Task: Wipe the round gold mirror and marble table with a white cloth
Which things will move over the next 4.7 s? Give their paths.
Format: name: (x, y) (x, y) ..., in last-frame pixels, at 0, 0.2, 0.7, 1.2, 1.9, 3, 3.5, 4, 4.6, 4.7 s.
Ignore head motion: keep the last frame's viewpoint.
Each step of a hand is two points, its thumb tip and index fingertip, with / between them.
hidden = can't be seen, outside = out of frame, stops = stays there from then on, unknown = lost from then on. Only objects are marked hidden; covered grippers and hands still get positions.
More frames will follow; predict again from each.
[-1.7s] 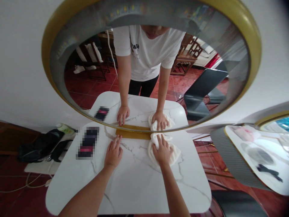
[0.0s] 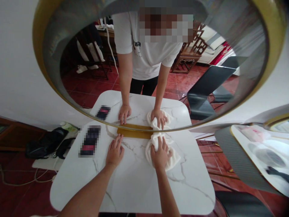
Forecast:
white cloth: (163, 152) (162, 152) (159, 153) (140, 151) (157, 154) (162, 153) (152, 150) (137, 149) (160, 151) (159, 151)
right hand: (155, 146)/(159, 137) (155, 145)/(159, 136) (151, 150)/(154, 139) (129, 149)/(132, 137) (148, 149)/(151, 138) (152, 148)/(155, 138) (143, 148)/(147, 137) (125, 148)/(129, 136) (150, 148)/(153, 138) (149, 149)/(152, 138)

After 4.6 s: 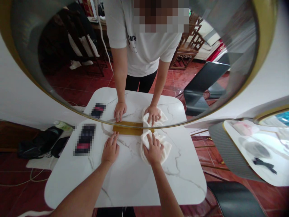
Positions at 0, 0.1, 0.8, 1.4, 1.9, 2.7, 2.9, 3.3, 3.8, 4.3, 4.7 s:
white cloth: (155, 147) (154, 147) (134, 147) (158, 148) (131, 147) (157, 148) (159, 145) (158, 150) (160, 144) (147, 150) (127, 148)
left hand: (117, 143)/(119, 133) (117, 143)/(119, 133) (117, 144)/(118, 134) (117, 144)/(118, 133) (118, 144)/(119, 134) (116, 144)/(118, 133) (116, 144)/(118, 133) (117, 144)/(118, 133) (116, 144)/(118, 133) (117, 144)/(118, 134) (114, 145)/(112, 134)
right hand: (146, 145)/(149, 134) (144, 145)/(147, 134) (122, 147)/(125, 134) (148, 145)/(152, 135) (119, 146)/(123, 134) (148, 144)/(151, 134) (150, 140)/(153, 131) (149, 147)/(152, 137) (152, 139)/(155, 131) (139, 145)/(145, 135) (120, 143)/(125, 133)

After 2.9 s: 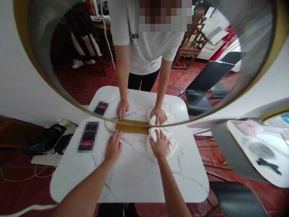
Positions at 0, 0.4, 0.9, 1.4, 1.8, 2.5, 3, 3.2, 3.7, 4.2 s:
white cloth: (162, 143) (161, 149) (163, 142) (150, 148) (130, 145) (111, 146) (109, 142) (113, 146) (114, 145) (121, 154)
left hand: (119, 141)/(122, 131) (120, 142)/(122, 131) (119, 142)/(122, 131) (120, 142)/(121, 131) (117, 142)/(115, 132) (119, 138)/(119, 129) (120, 131)/(121, 124) (123, 137)/(125, 129) (122, 134)/(122, 127) (130, 144)/(131, 135)
right hand: (153, 138)/(156, 130) (152, 145)/(155, 136) (154, 137)/(158, 129) (142, 143)/(147, 133) (123, 140)/(128, 131) (140, 145)/(144, 135) (140, 145)/(145, 134) (139, 145)/(145, 134) stops

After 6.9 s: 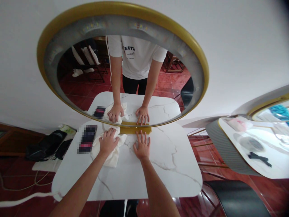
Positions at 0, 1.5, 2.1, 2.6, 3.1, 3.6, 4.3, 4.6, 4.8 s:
white cloth: (108, 146) (114, 147) (115, 154) (113, 149) (114, 156) (114, 148) (119, 171) (119, 174) (116, 183)
left hand: (116, 137)/(116, 129) (122, 137)/(122, 130) (123, 144)/(122, 137) (121, 139)/(119, 132) (123, 146)/(121, 138) (122, 139)/(120, 132) (128, 177)/(135, 162) (119, 188)/(124, 168) (113, 199)/(120, 181)
right hand: (134, 143)/(138, 132) (134, 144)/(138, 133) (134, 144)/(138, 133) (134, 144)/(138, 133) (134, 144)/(138, 133) (134, 144)/(138, 133) (135, 142)/(137, 133) (125, 180)/(124, 163) (124, 197)/(124, 177)

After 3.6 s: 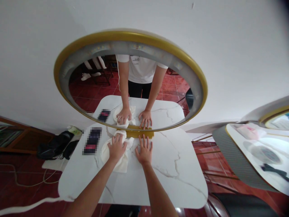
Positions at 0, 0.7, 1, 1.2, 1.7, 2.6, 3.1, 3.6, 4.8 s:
white cloth: (116, 151) (121, 175) (120, 178) (118, 187) (122, 156) (132, 174) (140, 156) (144, 185) (168, 187)
left hand: (124, 142)/(123, 135) (129, 181)/(137, 166) (120, 191)/(125, 172) (115, 203)/(122, 185) (116, 161)/(126, 152) (124, 179)/(134, 166) (133, 165)/(139, 151) (138, 200)/(144, 182) (155, 197)/(168, 181)
right hand: (136, 148)/(141, 137) (138, 146)/(140, 137) (127, 185)/(126, 167) (125, 202)/(125, 181) (130, 164)/(128, 151) (143, 184)/(139, 165) (148, 164)/(144, 149) (159, 203)/(151, 180) (178, 205)/(175, 183)

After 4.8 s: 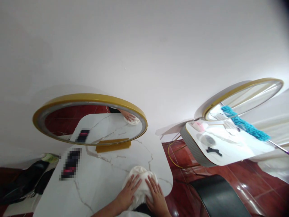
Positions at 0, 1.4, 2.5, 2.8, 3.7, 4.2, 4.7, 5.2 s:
white cloth: (141, 186) (149, 145) (154, 167) (149, 153) (156, 172) (156, 169) (151, 146) (151, 146)
left hand: (131, 198)/(141, 181) (146, 151)/(149, 141) (142, 174)/(154, 165) (140, 160)/(150, 151) (149, 185)/(157, 170) (146, 179)/(155, 167) (144, 151)/(151, 142) (145, 153)/(152, 143)
right hand: (150, 198)/(146, 180) (151, 145)/(151, 136) (157, 172)/(156, 160) (153, 157)/(152, 147) (161, 177)/(160, 165) (161, 174)/(160, 162) (155, 148)/(155, 139) (156, 148)/(155, 139)

